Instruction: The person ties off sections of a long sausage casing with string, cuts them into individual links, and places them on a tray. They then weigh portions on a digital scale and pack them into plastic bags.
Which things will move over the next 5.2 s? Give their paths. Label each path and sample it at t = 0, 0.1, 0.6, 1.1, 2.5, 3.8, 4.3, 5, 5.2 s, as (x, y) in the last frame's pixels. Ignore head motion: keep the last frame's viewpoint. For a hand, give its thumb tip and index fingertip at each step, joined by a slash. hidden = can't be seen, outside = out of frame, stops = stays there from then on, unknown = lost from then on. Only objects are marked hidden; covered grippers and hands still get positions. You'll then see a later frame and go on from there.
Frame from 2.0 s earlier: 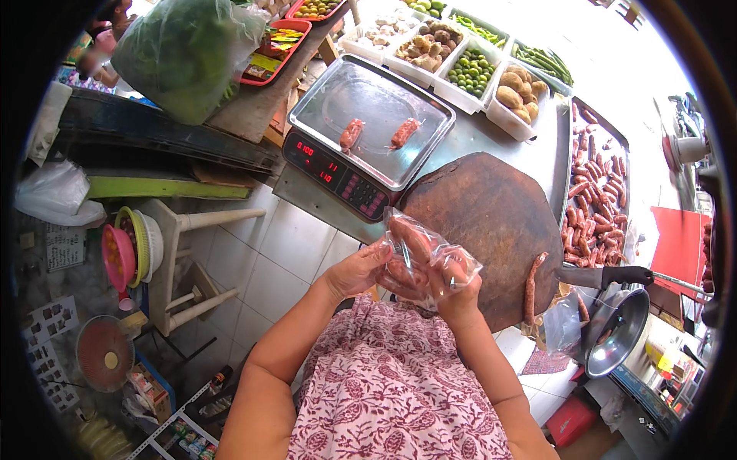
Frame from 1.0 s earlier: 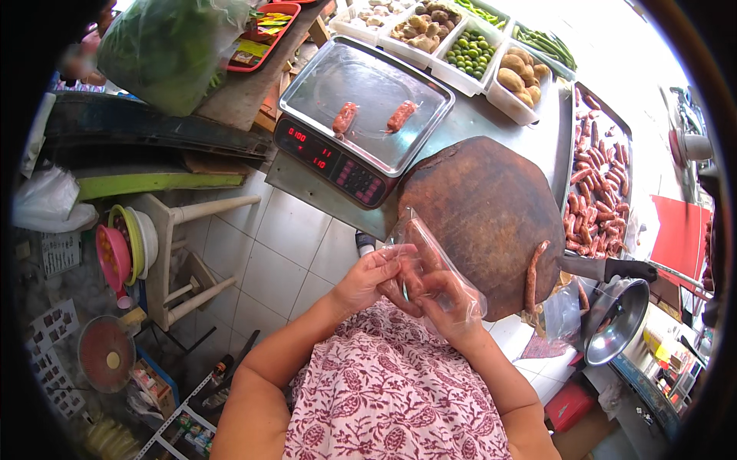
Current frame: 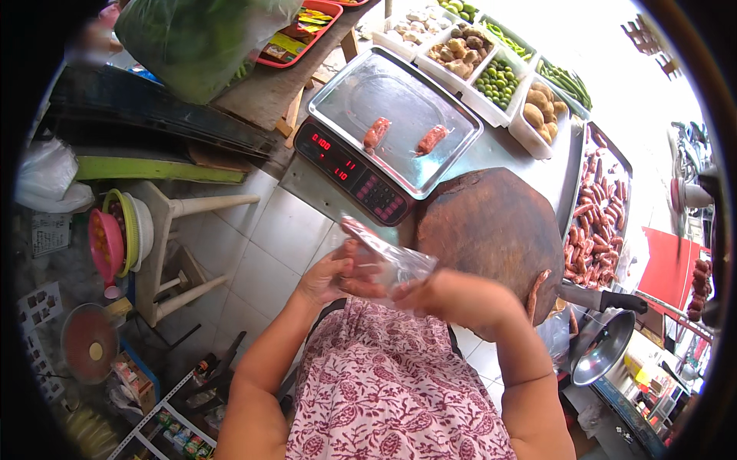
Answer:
clear plastic bag of sausages: (380, 262) (358, 254) (346, 210) (422, 260) (349, 217) (512, 375) (490, 452) outside outside
short sausage link: (432, 139) (432, 139) (436, 197) (436, 263) (347, 222) hidden hidden hidden hidden
short sausage link: (377, 133) (377, 133) (377, 133) (377, 133) (428, 197) hidden hidden hidden hidden
left hand: (351, 260)/(364, 242) (331, 252)/(348, 230) (324, 216)/(347, 192) (387, 241)/(414, 238) (338, 225)/(355, 202) (490, 355)/(497, 343) (488, 349)/(496, 345) (477, 277)/(490, 265) (498, 250)/(510, 232)
right hand: (420, 296)/(396, 287) (437, 217)/(430, 206) (441, 198)/(428, 181) (440, 288)/(430, 264) (444, 206)/(421, 184) (497, 394)/(506, 390) (485, 457)/(487, 456) outside (521, 403)/(525, 401)

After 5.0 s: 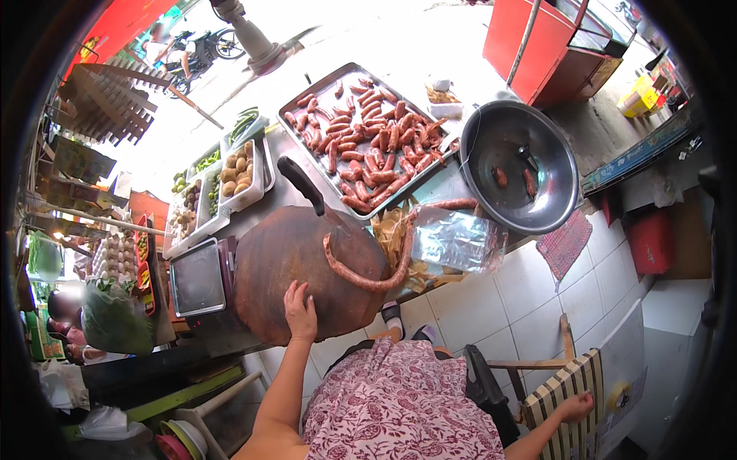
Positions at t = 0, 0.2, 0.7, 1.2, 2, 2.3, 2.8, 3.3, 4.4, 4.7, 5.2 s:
handful of sausage links: hidden hidden hidden hidden hidden (339, 162) (276, 229) (295, 249) (301, 208) (283, 248) (286, 258)
left hand: (309, 300)/(305, 285) (306, 269)/(295, 252) (305, 274)/(290, 263) (305, 273)/(289, 255) (308, 274)/(290, 258) (296, 235)/(299, 234) (287, 223)/(284, 227) (298, 247)/(291, 243) (296, 201)/(298, 195) (276, 251)/(278, 240) (273, 265)/(281, 246)
right hand: (586, 391)/(588, 392) (538, 309)/(540, 303) (376, 150)/(377, 128) (374, 137)/(379, 133) (350, 158)/(346, 142) (338, 166)/(339, 159) (339, 135)/(336, 128) (338, 143)/(334, 134) (300, 182)/(299, 178) (379, 101)/(378, 95) (366, 117)/(363, 115)

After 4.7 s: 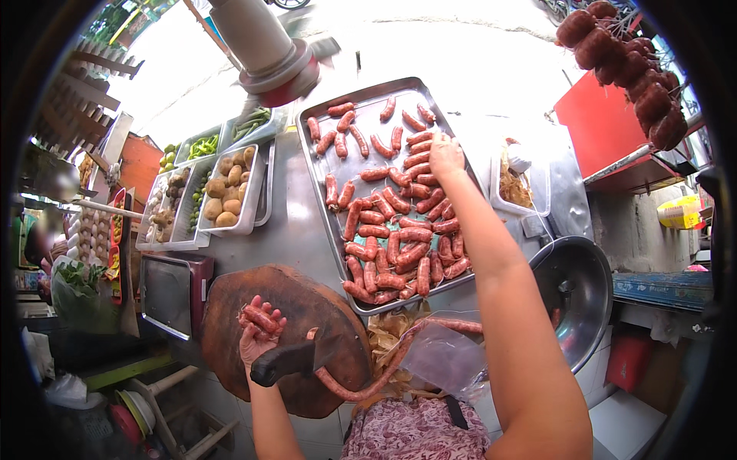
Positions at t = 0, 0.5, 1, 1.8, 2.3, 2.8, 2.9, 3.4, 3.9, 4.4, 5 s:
handful of sausage links: (260, 319) (262, 330) (264, 326) (264, 334) (177, 301) (171, 307) stops
pair of sausage links: hidden (412, 188) (387, 266) (333, 413) (195, 288) (197, 298) (197, 298) hidden hidden hidden hidden
left hand: (251, 324)/(258, 297) (246, 334)/(260, 306) (246, 330)/(259, 299) (259, 332)/(270, 305) (186, 303)/(172, 290) (224, 372)/(221, 362) (247, 381)/(247, 373) (333, 408)/(341, 398) (352, 398)/(360, 384) (366, 402)/(371, 386) (398, 379)/(403, 391)
right hand: (434, 146)/(435, 137) (410, 169)/(408, 162) (375, 211)/(378, 198) (296, 403)/(299, 398) (178, 291)/(186, 286) (236, 369)/(237, 366) (286, 390)/(287, 389) (479, 353)/(479, 350) (454, 349)/(451, 337) (465, 319)/(470, 316) (563, 276)/(560, 278)

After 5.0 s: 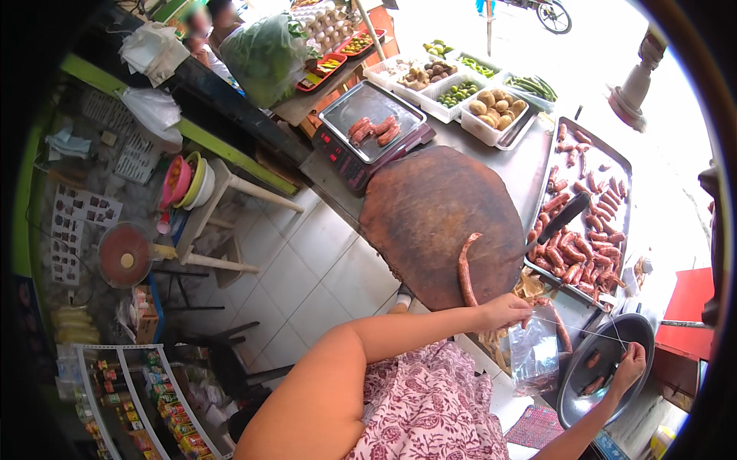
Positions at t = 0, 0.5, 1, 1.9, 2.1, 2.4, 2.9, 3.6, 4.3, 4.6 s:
long stuffed sausage casing: (466, 282) (466, 282) (466, 282) (466, 282) (466, 282) (466, 282) (466, 282) (481, 313) (508, 320) (531, 319)
thin white string: (587, 331) (566, 316) (533, 317) (558, 353) (553, 355) (550, 356) (540, 355) (535, 337) (510, 315) (505, 315)
left hand: (531, 315)/(524, 327) (536, 275)/(547, 283) (544, 278)/(553, 287) (524, 350)/(519, 352) (523, 352)/(526, 350) (524, 345)/(530, 341) (513, 329)/(515, 330) (463, 258)/(457, 255) (490, 311)/(496, 302) (518, 319)/(522, 316)
right hand: (632, 344)/(630, 344) (543, 317)/(556, 299) (528, 326)/(529, 319) (538, 336)/(539, 337) (527, 343)/(529, 346) (531, 344)/(526, 349) (517, 342)/(523, 336) (479, 357)/(476, 334) (523, 316)/(521, 313) (518, 329)/(520, 326)

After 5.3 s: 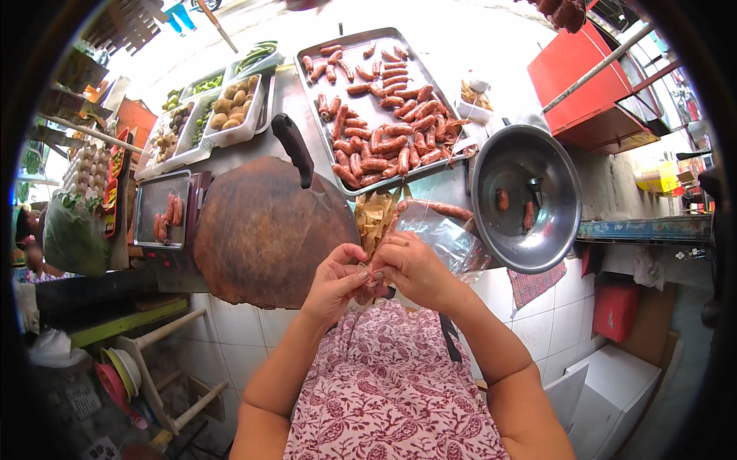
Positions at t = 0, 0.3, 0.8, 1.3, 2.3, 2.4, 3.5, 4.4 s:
long stuffed sausage casing: (378, 255) (379, 268) (371, 258) (360, 271) (318, 268) stops
thin white string: (374, 262) (372, 274) (383, 226) (399, 195) (388, 204) (391, 204) (412, 224) (410, 229)
left hand: (365, 272)/(368, 268) (367, 278)/(380, 283) (314, 252)/(327, 254) (289, 251)/(295, 262) (356, 242)/(367, 233) (361, 242)/(374, 250) (378, 209)/(391, 208) (416, 258)/(423, 251)
right hand: (378, 274)/(382, 272) (379, 278)/(373, 269) (434, 208)/(427, 214) (459, 161)/(452, 167) (372, 243)/(365, 240) (390, 224)/(384, 224) (427, 247)/(427, 246) (401, 252)/(410, 254)

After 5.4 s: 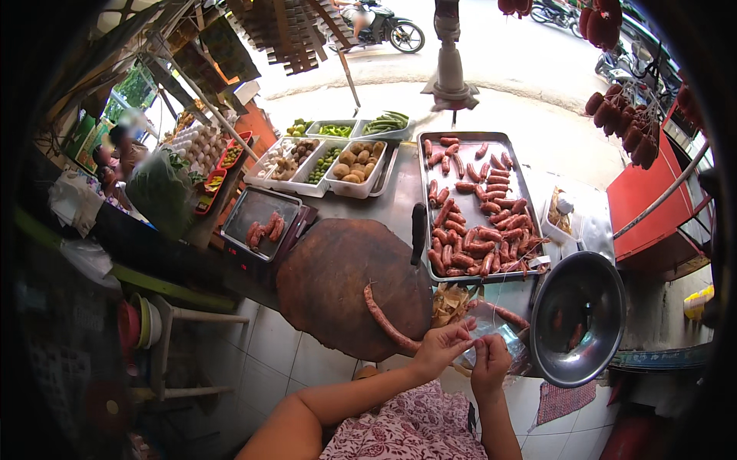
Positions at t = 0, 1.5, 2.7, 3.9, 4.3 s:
long stuffed sausage casing: (401, 338) (440, 326) (466, 333) (514, 311) (484, 347)
thin white string: (474, 333) (480, 319) (491, 330) (548, 317) (495, 344)
left hand: (468, 342)/(474, 337) (438, 333)/(435, 335) (462, 366)/(467, 340) (497, 321)/(488, 331) (475, 354)/(478, 365)
right hand: (478, 341)/(479, 344) (449, 325)/(447, 316) (474, 334)/(473, 319) (546, 322)/(546, 295) (499, 362)/(485, 333)

